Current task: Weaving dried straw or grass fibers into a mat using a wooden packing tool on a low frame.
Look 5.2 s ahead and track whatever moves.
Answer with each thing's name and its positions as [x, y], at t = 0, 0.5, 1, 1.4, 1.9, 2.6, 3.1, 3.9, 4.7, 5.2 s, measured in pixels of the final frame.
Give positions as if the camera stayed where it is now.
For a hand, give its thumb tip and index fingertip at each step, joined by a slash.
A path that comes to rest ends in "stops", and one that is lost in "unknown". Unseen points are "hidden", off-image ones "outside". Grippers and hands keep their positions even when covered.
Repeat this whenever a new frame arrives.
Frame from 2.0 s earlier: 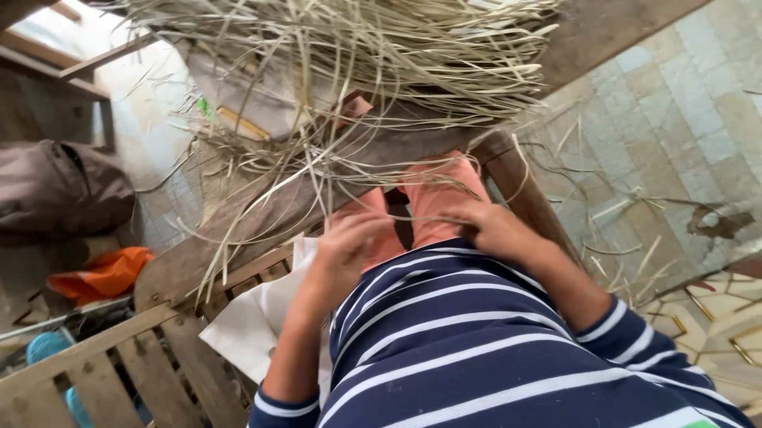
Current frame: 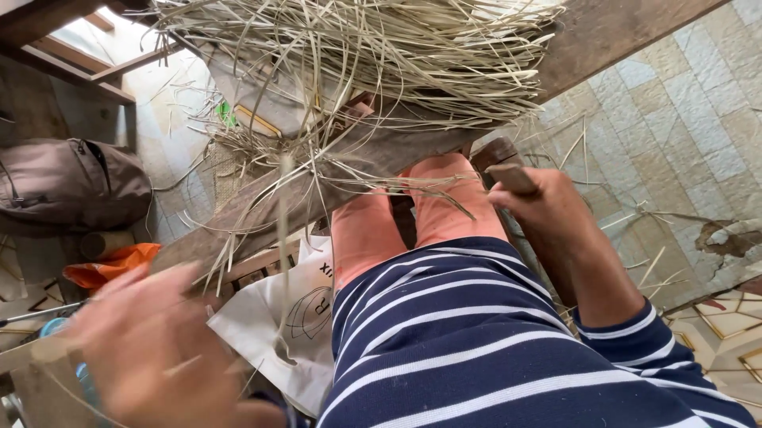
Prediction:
flat wooden tool: [514, 178] [535, 165] [531, 163] [459, 257] [516, 183] [524, 185] [445, 196] [444, 198] [516, 133] [459, 163]
long dried straw strand: [283, 238] [256, 230] [197, 216] [205, 234] [319, 238] [331, 253] [351, 249] [363, 228] [348, 241] [354, 240]
left hand: [285, 277]/[289, 267] [147, 273]/[158, 252] unknown
right hand: [493, 201]/[496, 190] [518, 180]/[528, 176] [500, 177]/[507, 180] [441, 248]/[441, 249] [495, 202]/[498, 199] [515, 164]/[486, 181] [428, 207]/[448, 211] [440, 209]/[455, 215] [506, 134]/[506, 149] [459, 181]/[469, 179]

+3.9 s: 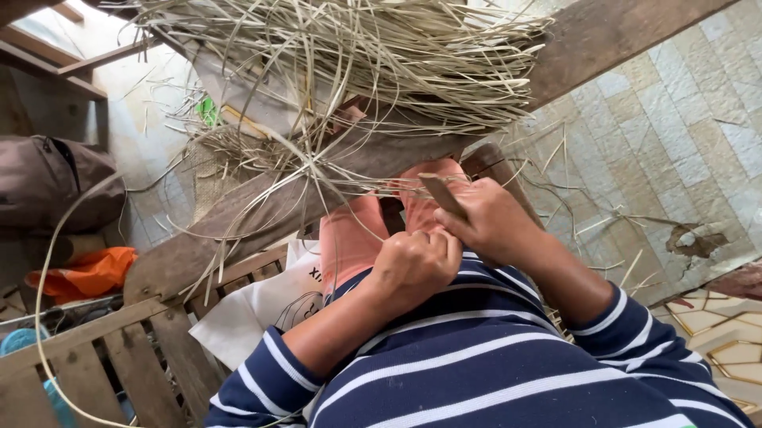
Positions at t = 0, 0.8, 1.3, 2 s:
flat wooden tool: [445, 199] [516, 136] [460, 164] [546, 106]
long dried straw strand: [363, 226] [349, 239] [354, 238] [332, 250]
left hand: [430, 241]/[438, 227] [442, 253]/[432, 272] [431, 257]/[438, 251] [423, 257]/[417, 268]
right hand: [441, 209]/[455, 216] [506, 136]/[506, 152] [459, 182]/[469, 180] [520, 130]/[533, 141]

